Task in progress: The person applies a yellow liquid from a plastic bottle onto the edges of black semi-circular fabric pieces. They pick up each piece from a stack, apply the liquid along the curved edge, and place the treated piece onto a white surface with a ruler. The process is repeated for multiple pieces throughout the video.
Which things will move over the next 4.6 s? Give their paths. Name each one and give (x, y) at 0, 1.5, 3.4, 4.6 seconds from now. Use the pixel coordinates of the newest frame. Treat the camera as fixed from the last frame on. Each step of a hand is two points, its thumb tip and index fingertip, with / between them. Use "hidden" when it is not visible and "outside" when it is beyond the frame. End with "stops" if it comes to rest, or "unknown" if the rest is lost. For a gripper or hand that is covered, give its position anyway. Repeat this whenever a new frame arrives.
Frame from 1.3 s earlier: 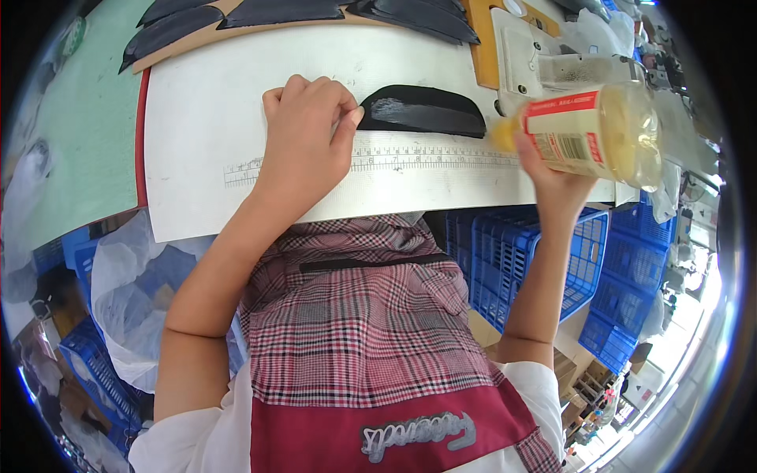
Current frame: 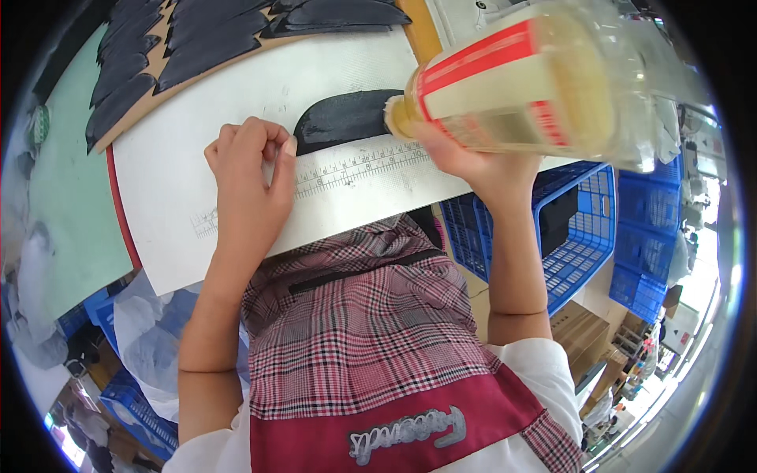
plastic bottle of yellow liquid: (515, 92) (517, 138) (493, 131) (499, 132)
left hand: (291, 148)/(285, 148) (365, 160)/(352, 91) (298, 111)/(299, 99) (349, 140)/(348, 111)
right hand: (421, 134)/(468, 84) (554, 154)/(493, 97) (539, 145)/(469, 90) (542, 148)/(495, 80)

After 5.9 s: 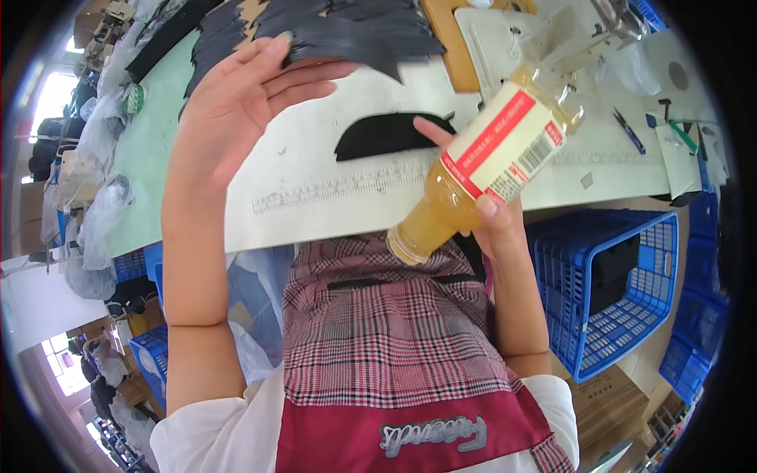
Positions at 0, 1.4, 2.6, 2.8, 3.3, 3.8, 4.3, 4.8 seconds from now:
plastic bottle of yellow liquid: (491, 156) (544, 163) (542, 155) (517, 107) (414, 81) (579, 120) (405, 61) (617, 135)
black semi-circular fabric piece: (345, 45) (388, 0) hidden hidden hidden hidden hidden hidden
left hand: (276, 38)/(315, 42) (357, 7)/(348, 6) (322, 115)/(313, 120) (338, 158)/(334, 159) (351, 158)/(349, 156) (341, 159)/(338, 158) (345, 159)/(343, 156) (337, 163)/(332, 160)
right hand: (485, 205)/(451, 144) (572, 201)/(521, 137) (571, 169)/(523, 112) (509, 120)/(490, 91) (351, 154)/(366, 114) (522, 137)/(546, 105) (340, 137)/(368, 85) (602, 130)/(597, 105)

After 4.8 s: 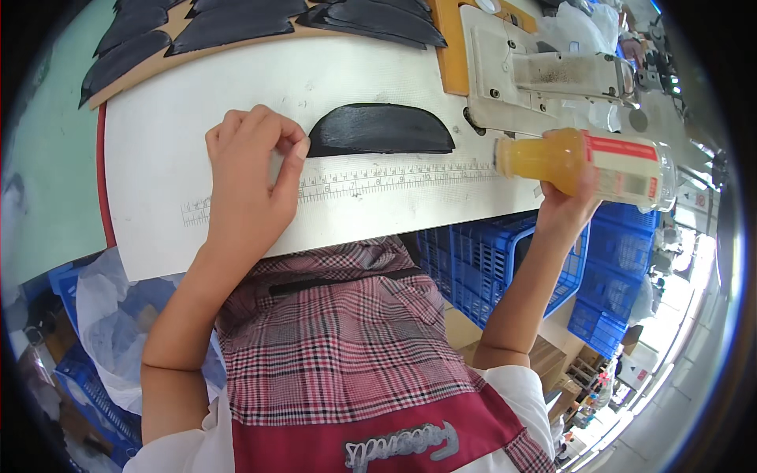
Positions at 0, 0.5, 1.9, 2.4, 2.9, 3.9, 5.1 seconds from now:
plastic bottle of yellow liquid: (588, 166) (522, 166) (502, 167) (503, 178) (502, 183) (503, 175) (505, 106)
black semi-circular fabric piece: (380, 130) (380, 130) (405, 110) outside outside hidden hidden
left hand: (297, 149)/(291, 145) (349, 172)/(325, 96) (340, 70)/(332, 93) unknown
right hand: (581, 163)/(572, 132) (550, 185)/(500, 124) (518, 217)/(458, 130) (508, 226)/(467, 145) (516, 233)/(460, 143) (523, 222)/(472, 129) (394, 155)/(431, 108)

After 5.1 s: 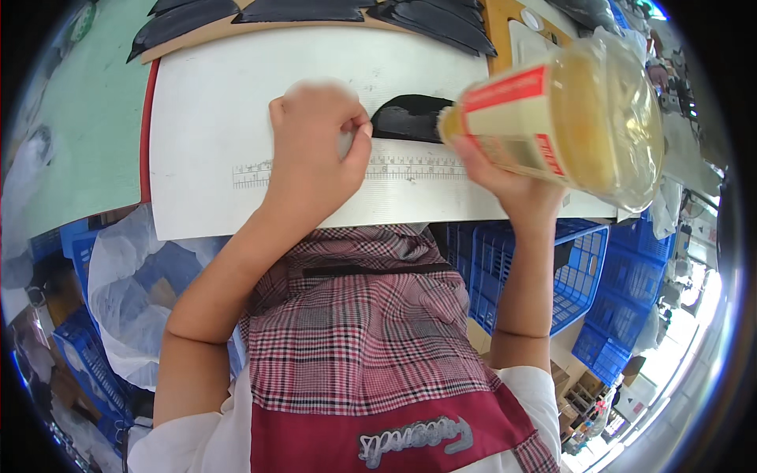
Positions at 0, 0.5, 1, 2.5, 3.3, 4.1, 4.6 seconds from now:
plastic bottle of yellow liquid: (550, 121) (566, 116) (566, 109) (544, 180) (543, 181) (539, 175) (529, 171)
black semi-circular fabric piece: (419, 118) (419, 118) (419, 118) (419, 118) (419, 118) (447, 123) (431, 116)
left hand: (358, 135)/(358, 131) (356, 131)/(352, 129) (362, 138)/(360, 136) (405, 133)/(406, 95) (389, 96)/(372, 97) (389, 114)/(375, 115) (372, 98)/(360, 107)
right hand: (453, 151)/(489, 115) (505, 121)/(530, 96) (494, 128)/(527, 98) (572, 204)/(552, 134) (574, 207)/(544, 135) (567, 199)/(521, 131) (532, 207)/(486, 144)

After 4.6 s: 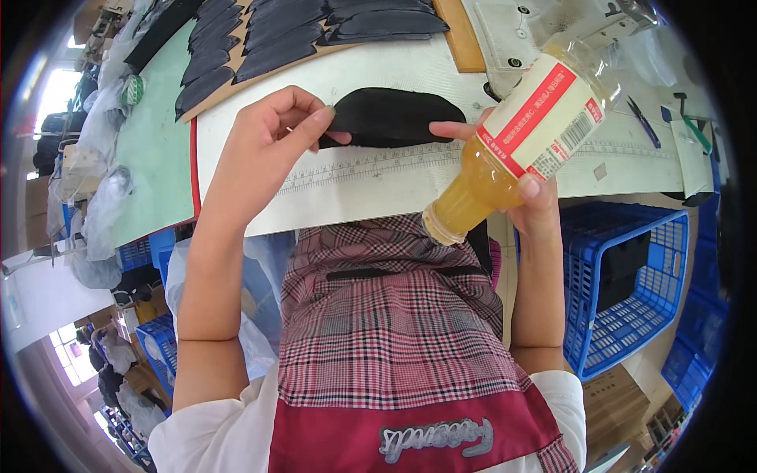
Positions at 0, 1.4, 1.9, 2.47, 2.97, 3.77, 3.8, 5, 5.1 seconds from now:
plastic bottle of yellow liquid: (523, 140) (522, 151) (527, 151) (530, 148) (534, 149) (537, 147) (539, 147) (543, 148) (545, 147)
black semi-circular fabric piece: (393, 112) outside outside outside outside hidden hidden hidden hidden
black semi-circular fabric piece: hidden (344, 112) (344, 112) (344, 112) (344, 112) (362, 177) (371, 183) (394, 173) (409, 169)
left hand: (331, 114)/(331, 123) outside outside (346, 15)/(336, 15) (337, 61)/(321, 57) (336, 168)/(341, 155) (344, 174)/(349, 159) (368, 163)/(366, 156) (374, 162)/(372, 156)
right hand: (525, 179)/(477, 124) (523, 198)/(482, 136) (535, 195)/(489, 133) (541, 193)/(492, 131) (543, 195)/(493, 130) (566, 178)/(505, 108) (569, 176)/(508, 106) (592, 167)/(514, 106) (593, 166)/(514, 107)

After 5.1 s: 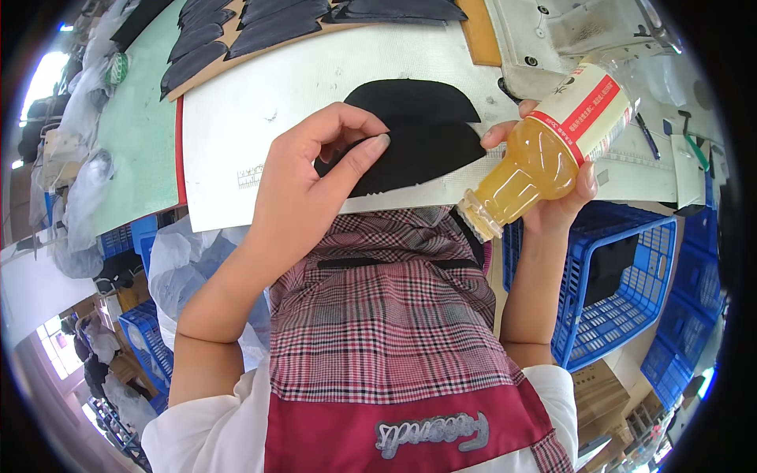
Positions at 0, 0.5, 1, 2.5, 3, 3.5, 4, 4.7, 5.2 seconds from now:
plastic bottle of yellow liquid: (552, 147) (551, 146) (552, 144) (557, 149) (554, 133) (503, 49) (474, 77) (476, 30) (527, 54)
black semi-circular fabric piece: (408, 157) (382, 144) (382, 149) (426, 106) (390, 108) stops
left hand: (374, 148)/(372, 142) (353, 149)/(340, 134) (357, 159)/(334, 138) (430, 139)/(429, 81) (324, 117)/(316, 117) (361, 122)/(352, 121) (369, 121)/(359, 119) (376, 123)/(368, 122) (378, 129)/(370, 129)
right hand: (599, 171)/(523, 103) (596, 171)/(526, 94) (592, 171)/(521, 95) (604, 172)/(528, 101) (603, 153)/(531, 88) (430, 87)/(454, 55) (391, 137)/(396, 87) (406, 88)/(440, 45) (448, 111)/(476, 67)

